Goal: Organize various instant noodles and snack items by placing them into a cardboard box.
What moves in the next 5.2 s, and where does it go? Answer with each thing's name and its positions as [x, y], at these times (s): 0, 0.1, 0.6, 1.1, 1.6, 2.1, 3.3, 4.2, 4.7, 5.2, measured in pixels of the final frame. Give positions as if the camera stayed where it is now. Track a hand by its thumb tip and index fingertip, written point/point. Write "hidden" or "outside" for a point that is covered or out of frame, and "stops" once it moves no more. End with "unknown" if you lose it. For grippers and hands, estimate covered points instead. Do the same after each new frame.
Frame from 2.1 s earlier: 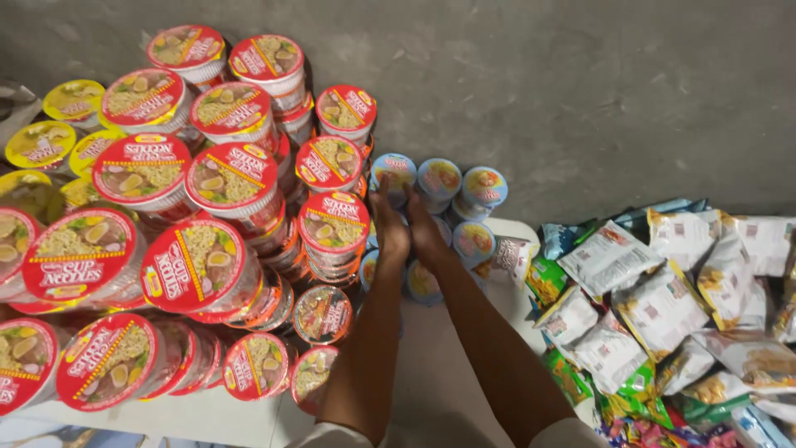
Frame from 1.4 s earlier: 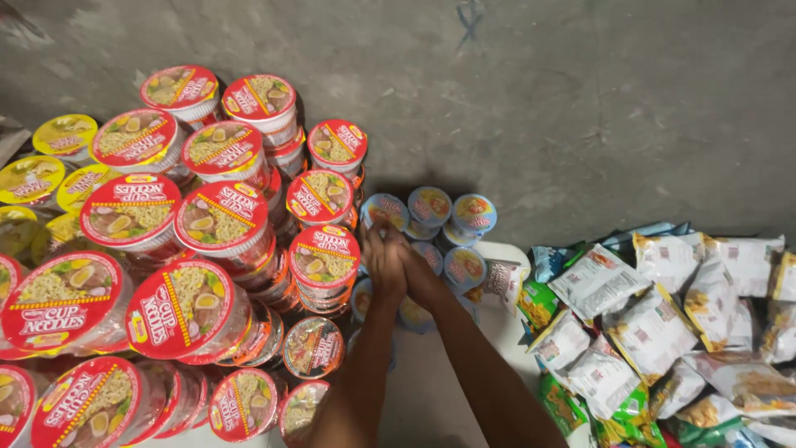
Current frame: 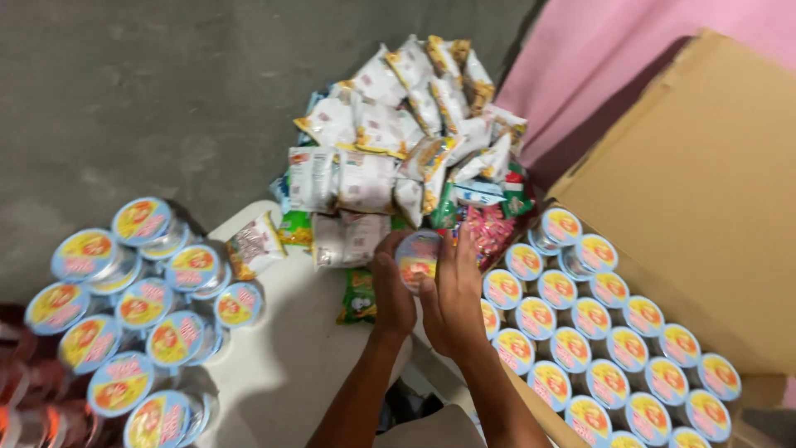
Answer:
light blue noodle cup: [420, 259] [439, 263] [534, 288] [597, 324] [612, 385] [660, 348] [639, 288] [645, 290] [641, 301] [641, 301]
left hand: [386, 257]/[408, 237] [400, 263]/[433, 238] [481, 269]/[529, 262] [585, 300]/[604, 297] [661, 350]/[673, 357] [667, 346]/[647, 315] [607, 316]/[599, 323] [629, 313]/[639, 269] [628, 309]/[630, 275] [478, 327]/[435, 264]
right hand: [424, 277]/[449, 235] [443, 291]/[467, 236] [499, 338]/[524, 277] [667, 353]/[674, 341] [663, 381]/[633, 358] [692, 374]/[699, 357] [655, 298]/[662, 299] [662, 300]/[666, 301] [621, 283]/[596, 259] [468, 229]/[421, 214]

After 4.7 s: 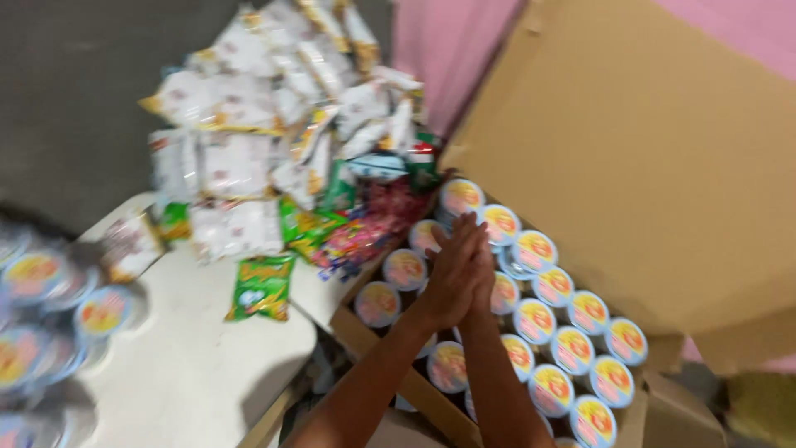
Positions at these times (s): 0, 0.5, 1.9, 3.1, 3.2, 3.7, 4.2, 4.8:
light blue noodle cup: hidden outside outside [184, 238] [217, 246] [417, 260] [551, 338] [585, 340]
left hand: [476, 261]/[478, 228] [290, 299]/[253, 239] outside [234, 243]/[172, 195] [275, 264]/[200, 200] [463, 414]/[465, 394] [527, 323]/[508, 294] [562, 327]/[563, 316]
right hand: [488, 237]/[468, 218] [324, 201]/[277, 191] outside [224, 255]/[234, 213] [255, 256]/[271, 218] [392, 285]/[437, 241] [500, 350]/[534, 324] [588, 360]/[583, 341]

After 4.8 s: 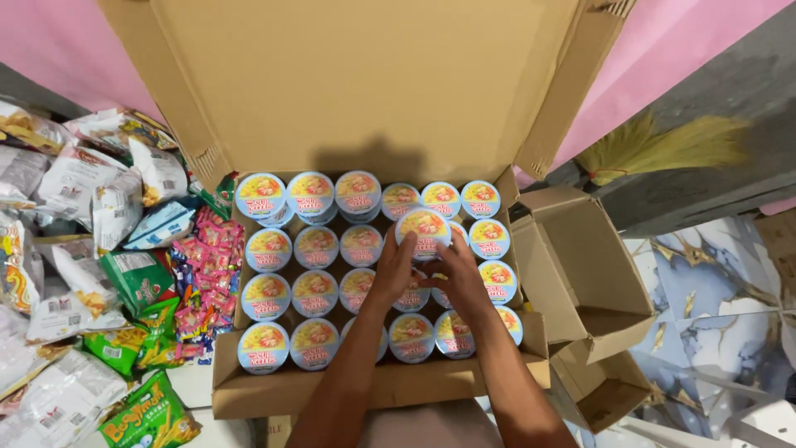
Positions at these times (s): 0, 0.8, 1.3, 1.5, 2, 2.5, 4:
light blue noodle cup: [423, 234] [409, 193] [406, 195] [405, 196] [401, 188] stops
left hand: [409, 234]/[410, 220] [367, 205]/[362, 186] [359, 216]/[364, 190] [360, 214]/[364, 191] [344, 215]/[341, 228] [232, 279]/[238, 301] outside
right hand: [439, 246]/[432, 230] [411, 198]/[424, 196] [408, 199]/[421, 197] [407, 200]/[419, 198] [384, 218]/[397, 209] [276, 261]/[280, 255] outside

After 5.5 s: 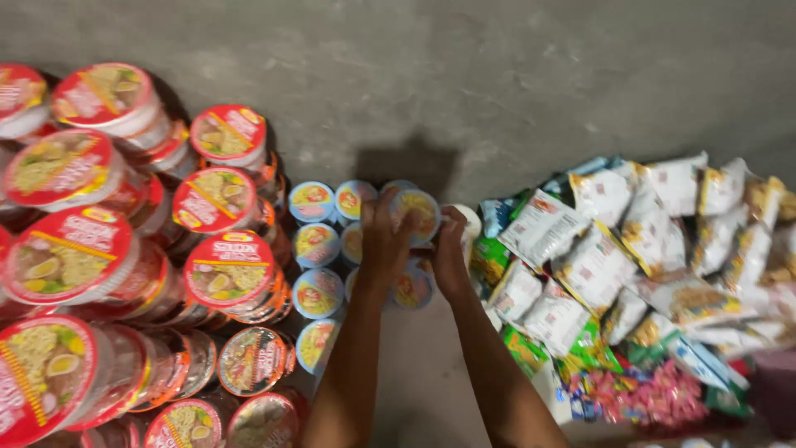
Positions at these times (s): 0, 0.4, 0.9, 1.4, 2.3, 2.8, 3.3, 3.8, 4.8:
light blue noodle cup: [414, 215] [549, 300] outside outside outside outside outside outside outside
left hand: [417, 215]/[396, 189] [553, 303]/[532, 246] outside outside outside outside outside outside outside
right hand: [455, 224]/[441, 209] [595, 311]/[562, 276] outside/[717, 446] outside outside outside outside outside outside

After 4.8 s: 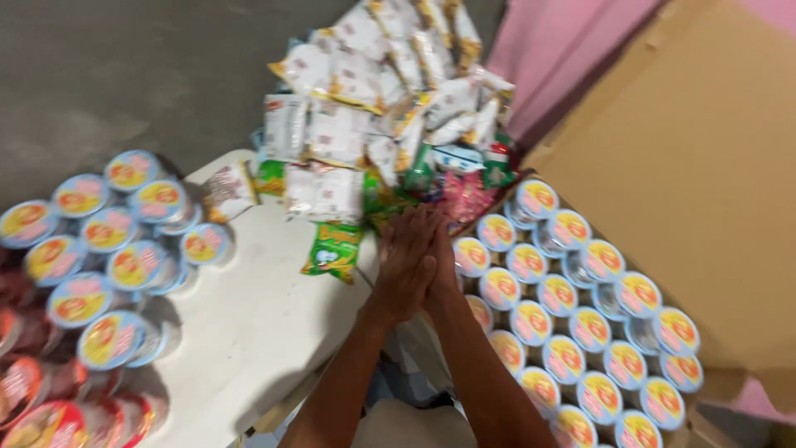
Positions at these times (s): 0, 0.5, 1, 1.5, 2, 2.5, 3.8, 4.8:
light blue noodle cup: [112, 340] [112, 340] [112, 340] [159, 333] [239, 262] [381, 238] [726, 443] [762, 413]
left hand: [433, 258]/[433, 216] [292, 268]/[278, 229] [215, 338]/[184, 346] [220, 342]/[185, 347] [255, 282]/[235, 274] [385, 250]/[356, 202] [681, 432]/[659, 412] [715, 418]/[708, 369]
right hand: [443, 221]/[413, 209] [271, 251]/[258, 251] [195, 298]/[192, 294] [191, 310]/[199, 294] [262, 263]/[256, 232] [435, 233]/[399, 226] outside/[704, 417] [720, 420]/[729, 425]

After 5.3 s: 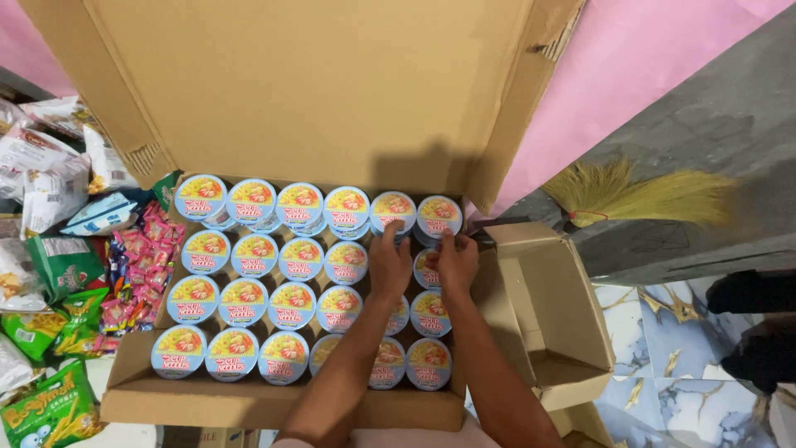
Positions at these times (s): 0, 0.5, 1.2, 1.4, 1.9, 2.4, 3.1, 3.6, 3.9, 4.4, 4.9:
light blue noodle cup: outside outside outside outside outside outside outside outside outside outside [247, 340]
left hand: [406, 240]/[400, 223] [403, 236]/[401, 220] [358, 299]/[348, 258] [301, 326]/[287, 280] outside outside outside outside outside outside [222, 430]/[230, 389]
right hand: [448, 230]/[450, 236] [447, 230]/[438, 234] [363, 237]/[326, 240] [308, 253]/[259, 269] [111, 423]/[102, 443] outside outside outside outside [132, 346]/[100, 374] [328, 288]/[280, 292]

